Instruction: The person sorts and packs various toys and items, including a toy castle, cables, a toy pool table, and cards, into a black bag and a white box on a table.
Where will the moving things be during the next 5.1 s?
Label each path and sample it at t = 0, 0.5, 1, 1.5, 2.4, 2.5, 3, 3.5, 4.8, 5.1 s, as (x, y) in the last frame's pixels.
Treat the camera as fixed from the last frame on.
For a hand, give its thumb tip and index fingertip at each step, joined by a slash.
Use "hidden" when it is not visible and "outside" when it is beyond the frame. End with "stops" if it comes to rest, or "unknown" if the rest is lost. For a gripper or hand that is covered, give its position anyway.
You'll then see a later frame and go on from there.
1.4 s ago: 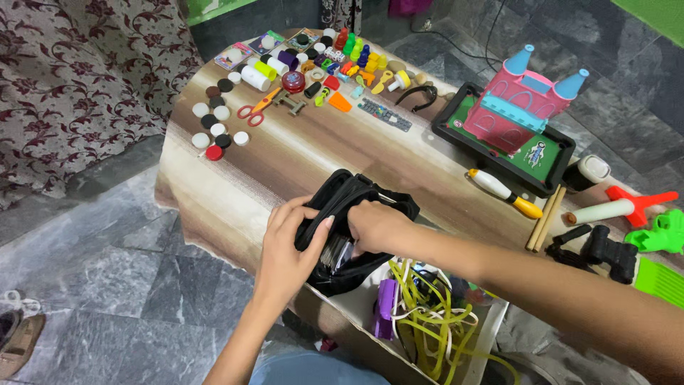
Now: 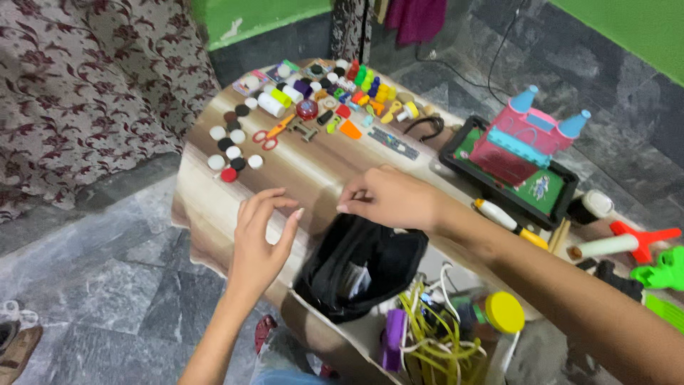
pink picture card: (251, 83) (251, 83) (251, 83) (244, 97) (252, 94) (254, 88) (262, 77) (281, 82) (216, 90) (195, 116)
white carrom disc: (253, 81) (253, 81) (253, 81) (244, 90) (285, 61) (282, 67) (281, 75) (305, 59) (249, 87) (249, 126)
left hand: (297, 215)/(292, 205) (218, 122)/(209, 102) (209, 75)/(207, 59) (243, 104)/(237, 89) (247, 102)/(244, 103) (250, 95)/(246, 95) (260, 83)/(256, 83) (279, 91)/(274, 73) (219, 99)/(214, 95) (199, 125)/(193, 120)
right hand: (349, 211)/(347, 209) (270, 111)/(267, 108) (249, 72)/(243, 68) (250, 96)/(241, 84) (283, 65)/(288, 55) (280, 72)/(285, 64) (281, 84)/(280, 73) (299, 64)/(307, 54) (247, 97)/(246, 82) (248, 138)/(242, 124)

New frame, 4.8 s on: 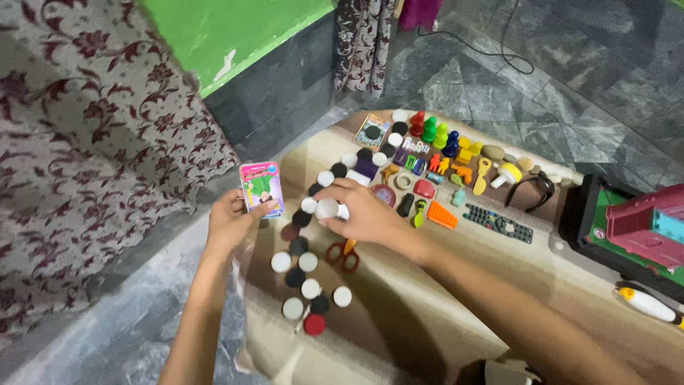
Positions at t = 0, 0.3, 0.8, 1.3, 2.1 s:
pink picture card: (261, 189) (247, 241) (242, 296) (240, 313) (261, 231)
white carrom disc: (327, 209) (334, 259) (329, 278) (337, 319) (343, 317)
left hand: (269, 206)/(258, 195) (257, 256)/(244, 246) (255, 312)/(241, 298) (256, 329)/(240, 313) (273, 251)/(261, 234)
right hand: (324, 221)/(319, 198) (333, 273)/(321, 254) (333, 289)/(316, 272) (349, 331)/(325, 315) (363, 211)/(354, 201)

